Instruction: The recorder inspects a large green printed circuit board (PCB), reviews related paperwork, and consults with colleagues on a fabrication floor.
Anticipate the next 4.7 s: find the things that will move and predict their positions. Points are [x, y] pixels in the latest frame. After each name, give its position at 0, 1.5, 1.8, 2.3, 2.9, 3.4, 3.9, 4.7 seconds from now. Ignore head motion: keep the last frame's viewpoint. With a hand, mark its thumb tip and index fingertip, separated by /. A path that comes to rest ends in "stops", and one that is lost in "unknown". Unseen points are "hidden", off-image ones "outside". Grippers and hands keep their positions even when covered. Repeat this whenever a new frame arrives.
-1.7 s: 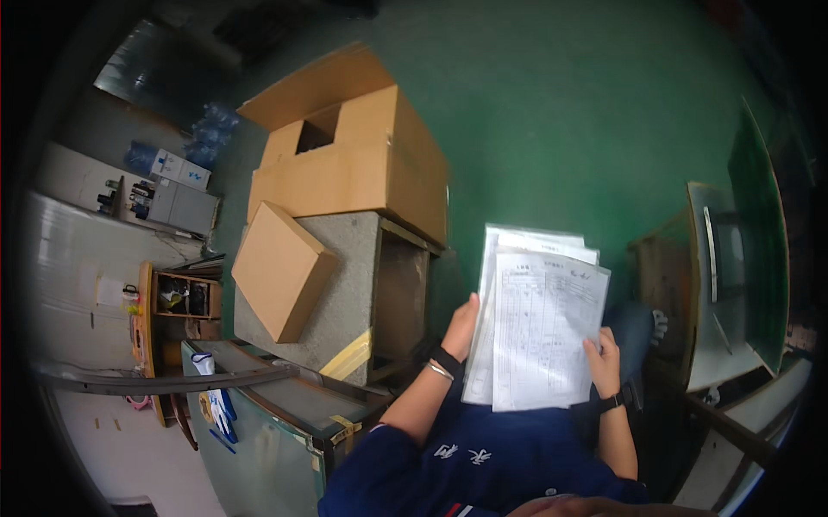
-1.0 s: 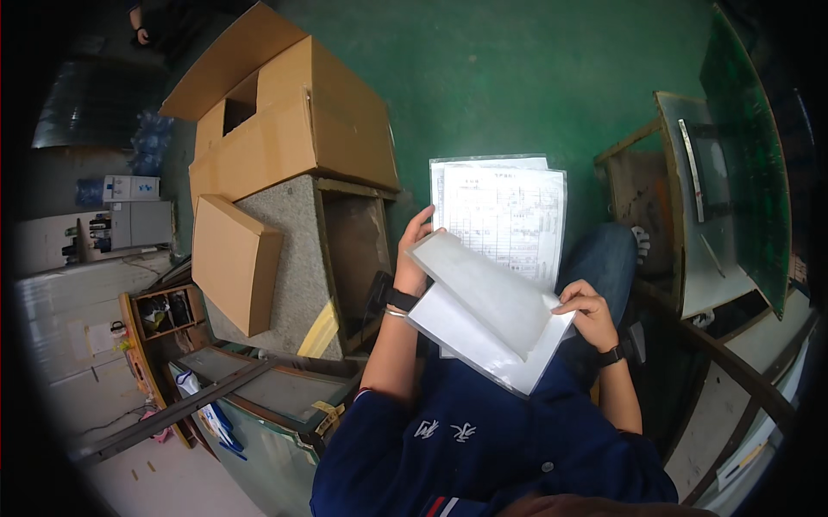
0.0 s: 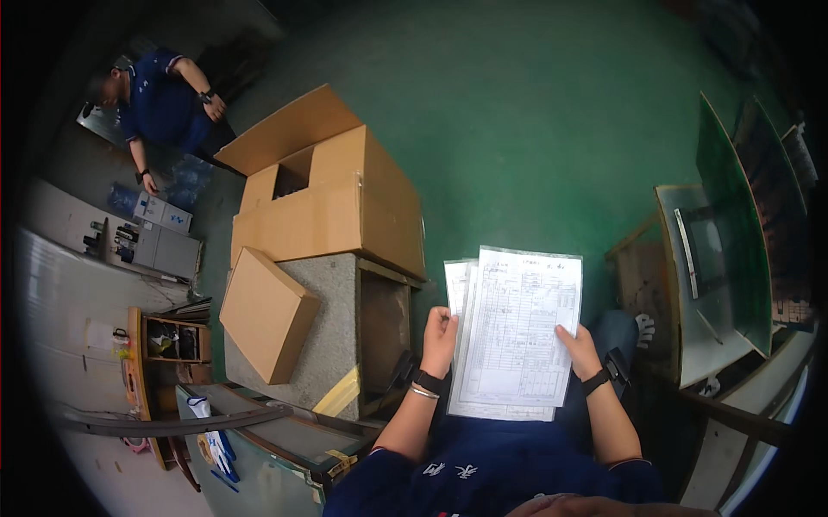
single form in plastic sleeve: [459, 323] [587, 344] [586, 357] [592, 370] [593, 430] [611, 446] [614, 457] [615, 455]
left hand: [456, 318]/[455, 316] [512, 317]/[517, 304] [505, 330]/[511, 316] [521, 354]/[525, 339] [545, 392]/[543, 385] [569, 425]/[567, 404] [573, 434]/[571, 418] [565, 433]/[566, 422]

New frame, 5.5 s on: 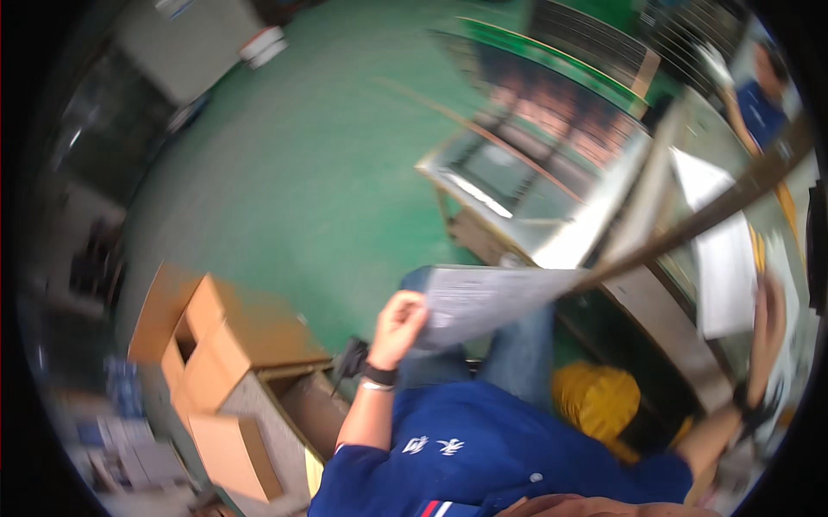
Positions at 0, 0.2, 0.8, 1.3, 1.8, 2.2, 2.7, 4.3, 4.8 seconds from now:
single form in plastic sleeve: [489, 300] [506, 294] [502, 284] [436, 280] [323, 342] [297, 394] [300, 392] [287, 359] [290, 348]
left hand: [424, 311]/[423, 304] [443, 302]/[444, 293] [428, 309]/[433, 291] [394, 341]/[395, 328] [354, 412]/[350, 405] [347, 447]/[343, 440] [348, 444]/[341, 436] [365, 431]/[360, 416] [361, 426]/[365, 418]
right hand: [758, 299]/[761, 280] [676, 366]/[679, 322] [564, 310]/[560, 294] [509, 270]/[502, 263] [357, 273]/[353, 266] [302, 327]/[301, 321] [303, 325]/[306, 320] [295, 286]/[299, 276] [302, 275]/[306, 256]

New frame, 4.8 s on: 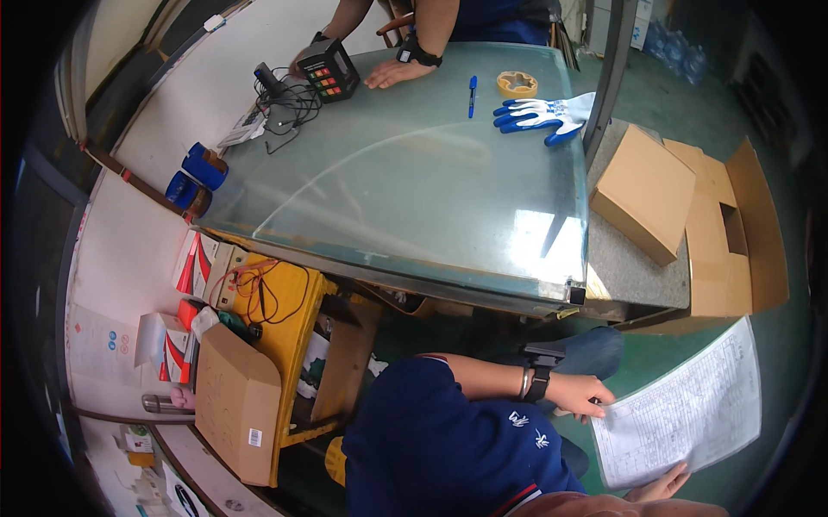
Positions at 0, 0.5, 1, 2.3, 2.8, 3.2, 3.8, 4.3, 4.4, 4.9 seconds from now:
single form in plastic sleeve: [679, 414] [676, 421] [674, 438] [658, 430] [666, 429] [668, 436] [654, 487] [604, 514] [602, 511] [627, 481]
left hand: [602, 415]/[600, 416] [603, 422]/[597, 422] [600, 419]/[594, 416] [602, 423]/[610, 418] [599, 415]/[602, 418] [604, 401]/[607, 403] [612, 435]/[608, 439] [618, 468]/[618, 473] [617, 471]/[618, 476] [630, 447]/[635, 449]
right hand: [685, 464]/[686, 459] [680, 471]/[681, 468] [685, 478]/[682, 475] [678, 473]/[674, 468] [679, 474]/[675, 468] [658, 482]/[664, 474] [593, 514]/[597, 507] outside outside outside

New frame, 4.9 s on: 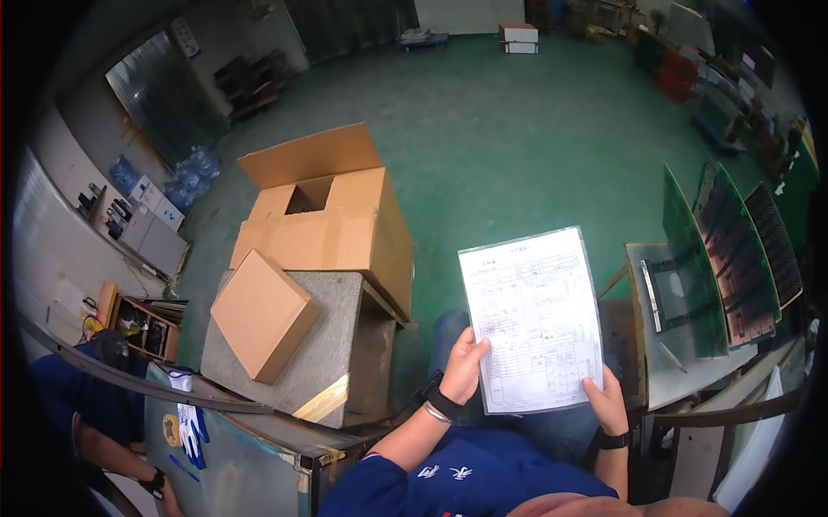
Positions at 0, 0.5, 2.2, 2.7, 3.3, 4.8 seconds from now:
single form in plastic sleeve: [533, 323] [519, 321] [538, 305] [532, 301] [533, 297] [559, 319]
left hand: [489, 340]/[495, 328] [475, 344]/[480, 331] [496, 368]/[501, 349] [494, 367]/[499, 347] [486, 369]/[491, 342] [504, 367]/[513, 349]
right hand: [586, 379]/[586, 362] [576, 374]/[574, 364] [599, 361]/[598, 348] [580, 372]/[577, 362] [577, 376]/[570, 371] [594, 364]/[597, 347]

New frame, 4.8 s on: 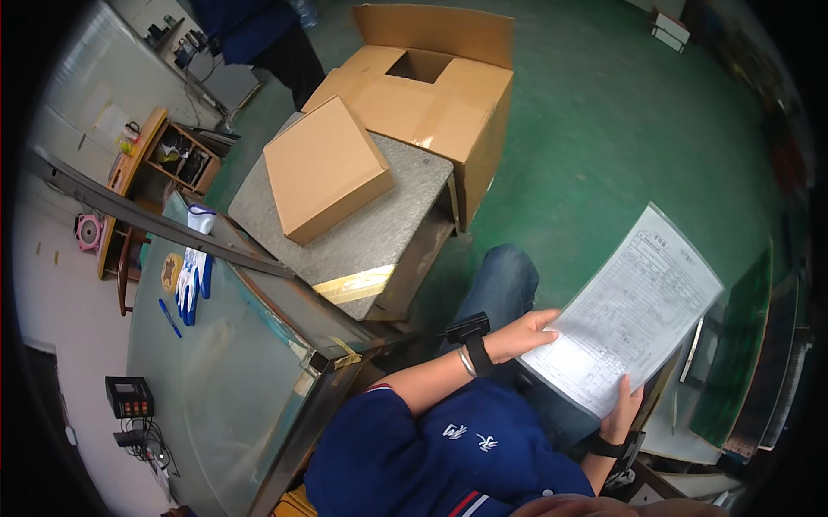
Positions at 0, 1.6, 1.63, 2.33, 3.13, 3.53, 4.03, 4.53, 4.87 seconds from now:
single form in plastic sleeve: [624, 314] [612, 342] [616, 347] hidden hidden hidden hidden hidden hidden
left hand: [561, 334]/[575, 320] [568, 353]/[578, 347] [570, 357]/[581, 352] [592, 398]/[599, 403] [592, 394]/[596, 401] [586, 403]/[592, 411] [587, 390]/[591, 398] [573, 334]/[579, 338] [565, 322]/[573, 323]
right hand: [627, 376]/[634, 360] [609, 420]/[610, 410] [611, 427]/[613, 417] outside unknown

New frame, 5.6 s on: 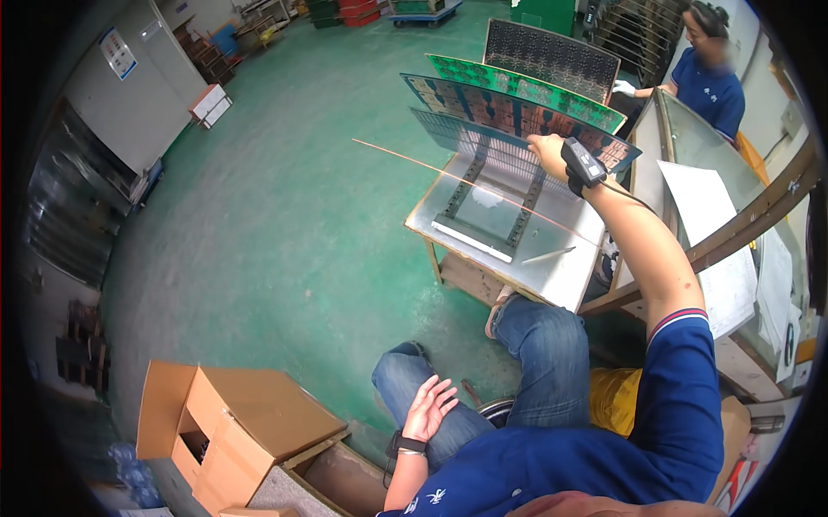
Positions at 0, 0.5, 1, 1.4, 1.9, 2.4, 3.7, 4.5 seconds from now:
large green circuit board: [479, 187] [479, 187] [479, 187] [479, 187] [479, 187] [482, 183] [380, 328] [388, 340]
right hand: [532, 149]/[533, 145] [536, 141]/[536, 138] [537, 142]/[538, 137] [541, 151]/[537, 139] [522, 199]/[510, 176] [529, 216]/[526, 202] [489, 309]/[473, 303] [485, 287]/[466, 298]

